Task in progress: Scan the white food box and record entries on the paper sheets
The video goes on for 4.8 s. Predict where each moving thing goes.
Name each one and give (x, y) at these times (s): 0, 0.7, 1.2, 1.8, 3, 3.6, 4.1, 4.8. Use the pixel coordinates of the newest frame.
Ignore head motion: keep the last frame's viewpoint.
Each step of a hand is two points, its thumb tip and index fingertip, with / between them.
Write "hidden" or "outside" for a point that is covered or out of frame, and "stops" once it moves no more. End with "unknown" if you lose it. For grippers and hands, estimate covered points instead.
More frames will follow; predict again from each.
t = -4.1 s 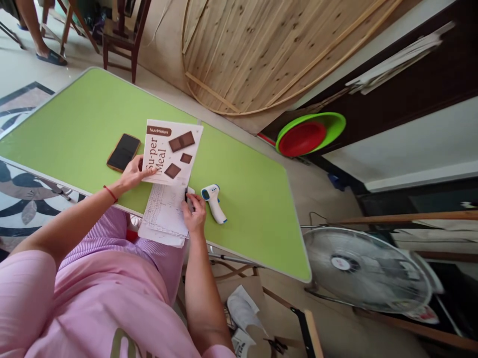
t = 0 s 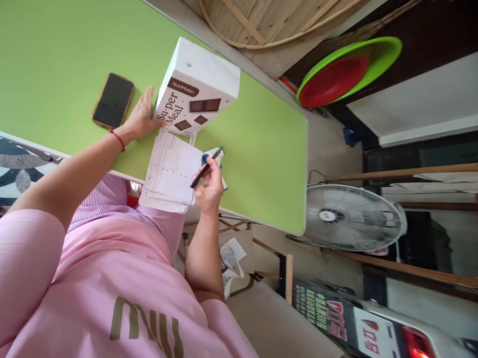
black pen: (205, 168) (195, 163) stops
right hand: (194, 174)/(203, 161) (183, 152)/(181, 152) (175, 151)/(174, 153) (177, 151)/(174, 153) stops

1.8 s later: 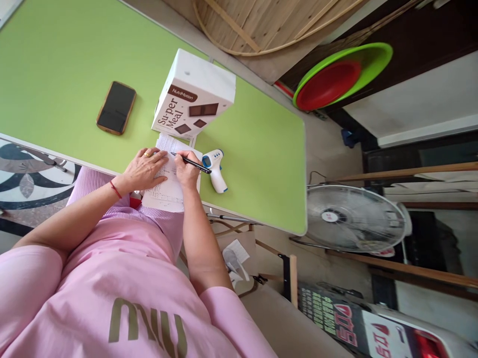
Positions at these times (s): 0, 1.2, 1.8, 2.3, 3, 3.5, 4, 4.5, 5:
white Super Meal food box: (193, 95) (193, 95) (193, 95) (193, 95) (193, 95) (193, 95) (192, 94) (182, 109) (170, 128)
white and blue handheld scanner: (215, 169) (215, 169) (215, 169) (215, 169) (215, 169) (215, 169) (211, 162) (186, 176) (166, 177)
black pen: (191, 162) (191, 162) (193, 162) (193, 163) (193, 162) (192, 168) (183, 169) stops
left hand: (166, 178)/(167, 160) (165, 177)/(167, 160) (165, 177)/(167, 160) (165, 177)/(167, 160) (165, 177)/(166, 160) (163, 176)/(165, 161) (170, 127)/(164, 95) unknown
right hand: (177, 153)/(175, 155) (178, 153)/(176, 157) (181, 153)/(178, 157) (182, 152)/(178, 157) (180, 152)/(177, 156) (193, 158)/(188, 150) (205, 171)/(213, 166) (179, 184)/(171, 175) (160, 182)/(156, 185)

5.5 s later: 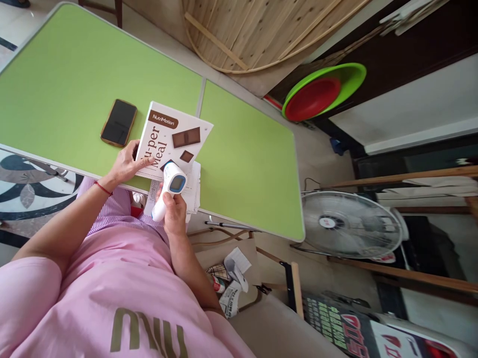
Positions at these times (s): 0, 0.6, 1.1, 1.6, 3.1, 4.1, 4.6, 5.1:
white Super Meal food box: (173, 140) (172, 139) (186, 107) (191, 113) stops
white and blue handheld scanner: (170, 187) (169, 185) (212, 173) (205, 175) (210, 182) stops
left hand: (155, 159)/(147, 148) (153, 162)/(145, 149) (163, 139)/(155, 116) (163, 142)/(156, 119) (163, 191)/(166, 173) stops
right hand: (162, 192)/(158, 193) (161, 189)/(157, 191) (205, 180)/(214, 175) (203, 185)/(210, 175) (175, 166)/(175, 170) stops

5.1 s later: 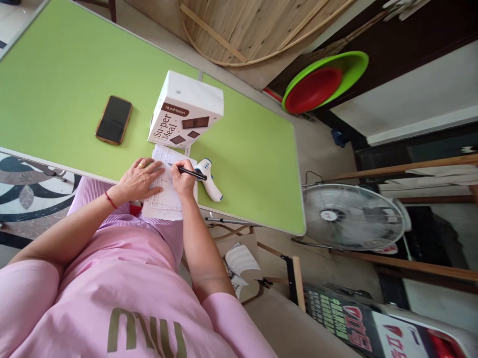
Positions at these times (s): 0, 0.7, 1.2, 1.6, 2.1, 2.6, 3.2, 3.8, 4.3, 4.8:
white Super Meal food box: (185, 110) (185, 110) (185, 110) (185, 110) (185, 110) (185, 110) (185, 109) (168, 130) stops
white and blue handheld scanner: (208, 178) (208, 178) (208, 178) (208, 178) (208, 178) (208, 178) (203, 172) (175, 180) (165, 178) (164, 178)
black pen: (187, 171) (189, 171) (191, 171) (190, 171) (190, 170) (182, 179) stops
left hand: (161, 189)/(164, 171) (161, 189)/(163, 171) (161, 188)/(163, 170) (161, 188)/(164, 171) (161, 188)/(163, 170) (161, 189)/(163, 173) (166, 136)/(156, 106) (150, 145)/(143, 134) (150, 150)/(143, 138) (150, 150)/(143, 138)
right hand: (173, 162)/(175, 168) (175, 162)/(177, 168) (176, 162)/(177, 168) (175, 162)/(176, 168) (175, 162)/(175, 168) (185, 172)/(177, 164) (197, 183)/(202, 177) (164, 187)/(161, 188) (156, 182)/(154, 185) (155, 182)/(154, 185)

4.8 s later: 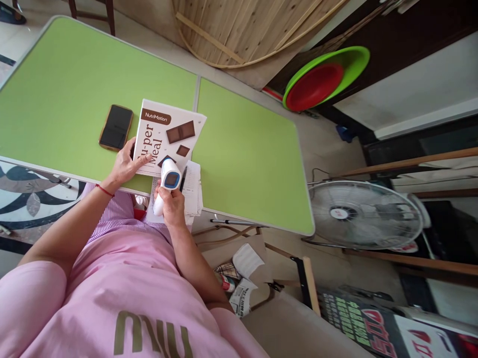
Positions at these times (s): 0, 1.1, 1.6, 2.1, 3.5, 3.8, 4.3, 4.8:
white Super Meal food box: (168, 137) (166, 136) (187, 107) (189, 111) stops
white and blue handheld scanner: (167, 183) (176, 184) (213, 169) (214, 174) stops
black pen: (184, 178) (184, 178) (184, 178) (184, 178) (195, 175) stops
left hand: (153, 155)/(146, 143) (151, 163)/(142, 150) (164, 139)/(158, 117) (164, 139)/(153, 124) (167, 199)/(170, 180) stops
right hand: (159, 186)/(157, 189) (160, 186)/(158, 189) (201, 175)/(211, 167) (196, 174)/(199, 170) (175, 169)/(175, 172) stops

